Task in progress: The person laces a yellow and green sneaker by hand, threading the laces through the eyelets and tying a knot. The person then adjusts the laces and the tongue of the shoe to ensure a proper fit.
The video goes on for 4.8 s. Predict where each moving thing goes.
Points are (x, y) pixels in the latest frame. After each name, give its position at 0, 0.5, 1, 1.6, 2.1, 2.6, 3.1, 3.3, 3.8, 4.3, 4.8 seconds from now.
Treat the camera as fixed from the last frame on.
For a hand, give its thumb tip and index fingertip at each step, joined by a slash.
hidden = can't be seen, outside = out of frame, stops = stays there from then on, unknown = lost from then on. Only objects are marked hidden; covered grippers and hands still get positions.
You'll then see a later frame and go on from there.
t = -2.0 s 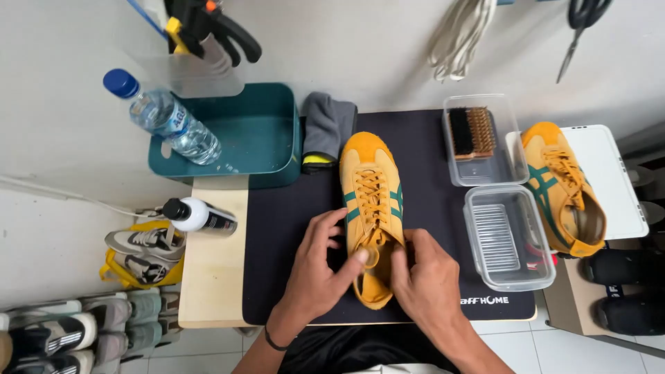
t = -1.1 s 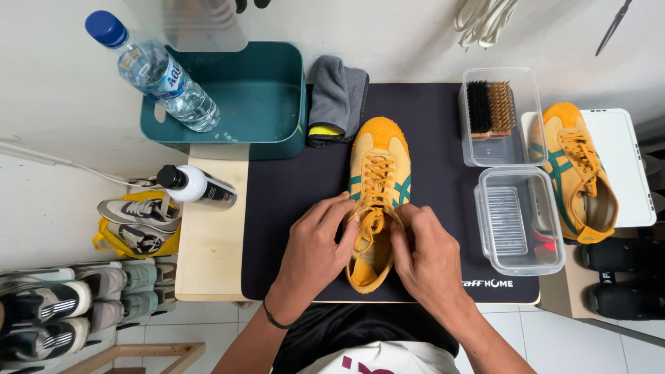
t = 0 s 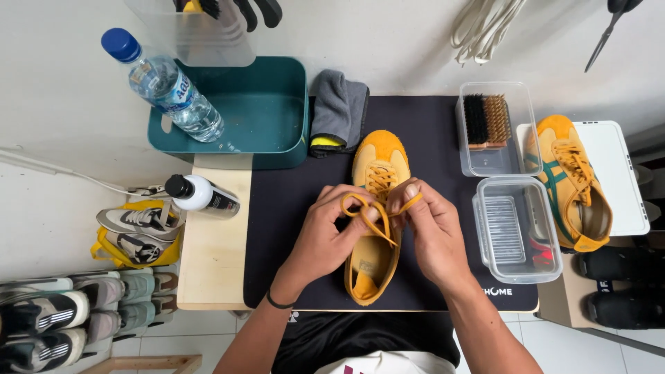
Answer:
yellow shoelace: (376, 206) (376, 205) (377, 204) (379, 197) (380, 201) (375, 203) (388, 191) (382, 191) stops
left hand: (375, 209)/(373, 212) (337, 190)/(354, 198) (338, 188)/(353, 198) (385, 220)/(385, 211) (371, 213)/(377, 214) (229, 185)/(241, 185) (367, 217)/(370, 192) (370, 224)/(377, 206) (371, 219)/(375, 213) (369, 215)/(375, 210) (370, 213)/(377, 210)
right hand: (411, 184)/(391, 212) (432, 209)/(411, 208) (410, 192)/(397, 206) (392, 195)/(386, 206) (384, 216)/(386, 218) (408, 212)/(402, 221) (460, 191)/(459, 191) (414, 198)/(411, 198) (381, 230)/(387, 212) (390, 215)/(386, 209) (389, 220)/(387, 213)

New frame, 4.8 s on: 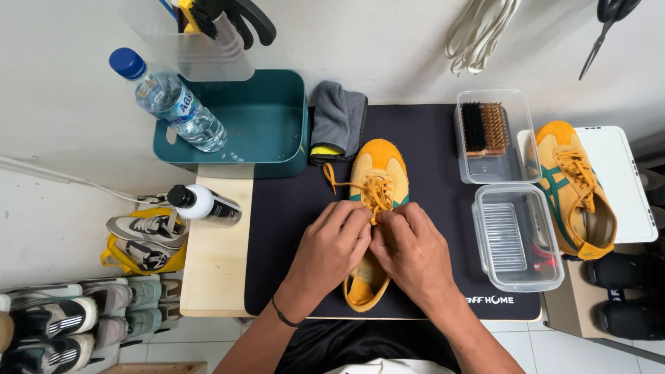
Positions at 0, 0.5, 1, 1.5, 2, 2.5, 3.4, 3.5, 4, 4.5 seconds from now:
yellow and green sneaker: (374, 221) (375, 227) (367, 220) (355, 220) (358, 221) (361, 222) (337, 215) (338, 216) (336, 222) (336, 223)
yellow shoelace: (375, 202) (379, 203) (368, 212) (358, 212) (360, 214) (354, 213) stops
left hand: (365, 220)/(371, 218) (364, 217)/(374, 216) (335, 220)/(338, 226) (285, 231)/(292, 251) (274, 303)/(309, 272) (357, 263)/(356, 265) (289, 215)/(299, 204) (283, 218)/(299, 208) (301, 222)/(319, 211) (313, 232)/(298, 238)
right hand: (384, 227)/(382, 221) (389, 226)/(379, 229) (489, 287)/(482, 292) (421, 218)/(409, 197) (380, 213)/(355, 196) (387, 163)/(391, 144) (428, 204)/(415, 198) (409, 211)/(416, 200) (411, 198)/(410, 201) (416, 200)/(413, 189)

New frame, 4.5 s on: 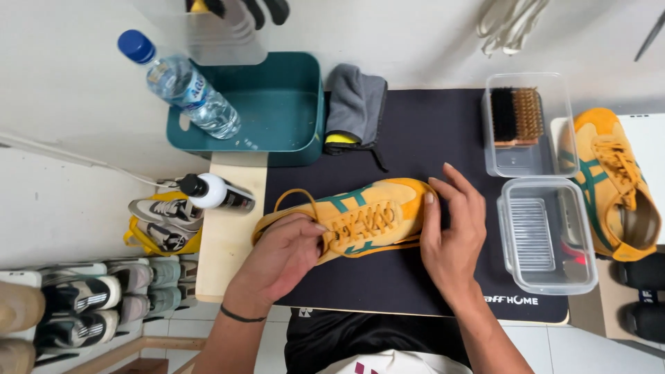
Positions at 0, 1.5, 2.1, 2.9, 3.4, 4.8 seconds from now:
yellow and green sneaker: (348, 220) (345, 228) (344, 228) (326, 218) (324, 218) (331, 233)
yellow shoelace: (359, 225) (351, 244) (349, 246) (338, 237) (351, 237) (368, 246)
left hand: (323, 226)/(308, 233) (314, 211)/(355, 206) (310, 215)/(352, 212) (298, 214)/(331, 202) (310, 221)/(322, 233) (343, 242)/(350, 226)
right hand: (434, 196)/(432, 183) (352, 241)/(362, 243) (347, 250)/(368, 259) (431, 284)/(436, 298) (427, 234)/(427, 281) (383, 190)/(403, 174)

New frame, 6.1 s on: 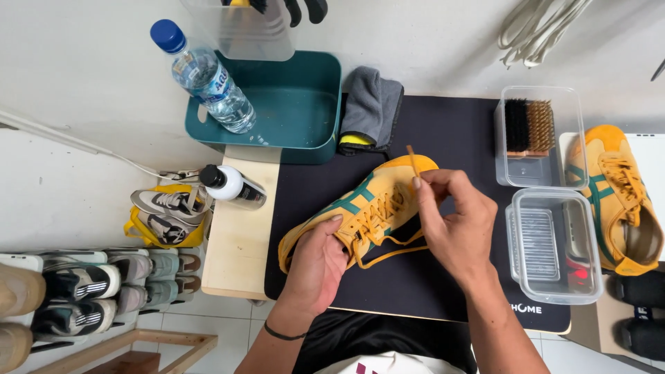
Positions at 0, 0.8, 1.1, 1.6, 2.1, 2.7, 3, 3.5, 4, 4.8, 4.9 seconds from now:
yellow and green sneaker: (359, 215) (367, 220) (369, 224) (361, 232) (369, 232) (368, 233) (365, 234) (362, 224) (372, 216) (366, 221) (366, 219)
yellow shoelace: (377, 221) (387, 216) (386, 229) (396, 251) (396, 251) (396, 251) (396, 251) (396, 251) (396, 251) (380, 232) (379, 227)
left hand: (339, 216)/(358, 201) (346, 219)/(365, 207) (347, 227)/(364, 216) (356, 256)/(350, 227) (355, 263)/(348, 235) (352, 265)/(342, 236) (346, 264)/(330, 232) (313, 236)/(323, 218) (340, 209)/(371, 195) (347, 191)/(370, 191) (345, 191)/(368, 194)
right hand: (422, 181)/(424, 187) (389, 233)/(370, 235) (410, 214)/(406, 217) (465, 180)/(431, 173) (442, 196)/(450, 178) (465, 201)/(454, 184) (471, 199)/(454, 189) (462, 215)/(451, 205) (432, 208)/(427, 195) (382, 230)/(392, 246) (357, 257)/(396, 254)

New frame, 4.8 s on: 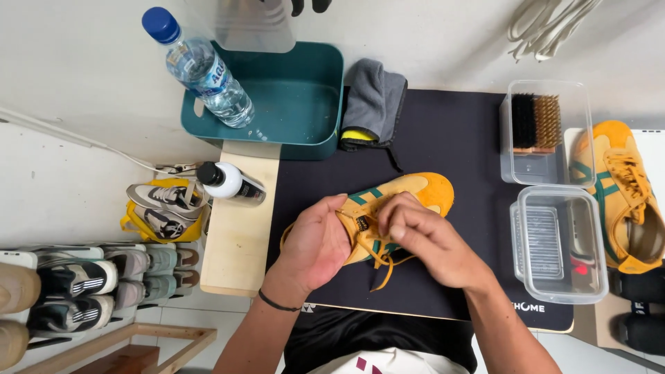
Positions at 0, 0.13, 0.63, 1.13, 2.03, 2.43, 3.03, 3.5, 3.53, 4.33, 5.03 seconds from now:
yellow shoelace: (383, 231) (383, 226) (388, 226) (388, 220) (391, 216) (390, 214) (385, 225) (384, 224) (384, 224) (409, 217) (387, 224)
left hand: (350, 189)/(372, 188) (347, 189)/(371, 191) (351, 184)/(373, 191) (348, 192)/(379, 194) (370, 221)/(363, 217) (360, 223)/(341, 230) (367, 229)/(346, 240) (357, 214)/(379, 208) (356, 212)/(379, 207) (355, 210)/(384, 204) (361, 228)/(372, 218)
right hand: (387, 230)/(396, 246) (361, 257)/(401, 254) (380, 250)/(395, 254) (432, 236)/(431, 236) (423, 182)/(418, 161) (370, 249)/(395, 255) (380, 226)/(393, 232) (391, 230)/(393, 228) (392, 233)/(394, 230) (514, 195)/(498, 220) (375, 214)/(375, 220)

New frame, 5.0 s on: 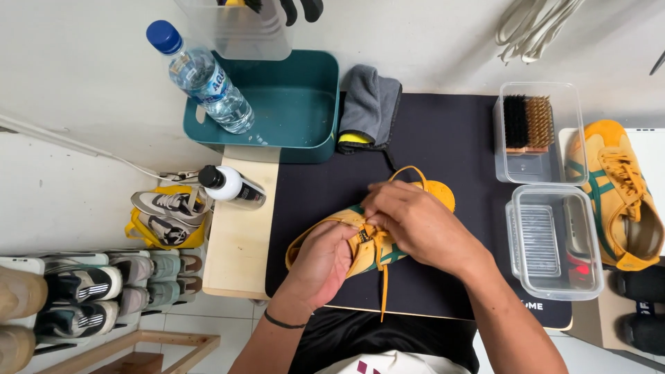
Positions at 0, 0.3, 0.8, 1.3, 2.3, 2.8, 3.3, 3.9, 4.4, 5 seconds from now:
yellow and green sneaker: (369, 230) (367, 231) (371, 229) (372, 229) (371, 224) (368, 229) (368, 222) (373, 223) (377, 212) (378, 201)
yellow shoelace: (383, 224) (384, 225) (379, 216) (376, 212) (382, 211) (383, 208) (371, 202) (378, 205) (397, 206) (399, 193)
left hand: (358, 228)/(369, 219) (358, 222)/(372, 212) (359, 218)/(365, 213) (358, 216)/(366, 213) (356, 218)/(374, 207) (356, 220)/(367, 208) (365, 216)/(363, 213) (364, 228)/(373, 221) (362, 208)/(375, 194) (361, 196)/(380, 185)
right hand: (371, 214)/(371, 220) (390, 194)/(377, 178) (375, 222)/(372, 215) (381, 237)/(381, 239) (393, 241)/(395, 222) (391, 178)/(379, 162) (376, 230)/(386, 233) (393, 228)/(388, 236) (419, 219)/(421, 212) (478, 238)/(467, 217)

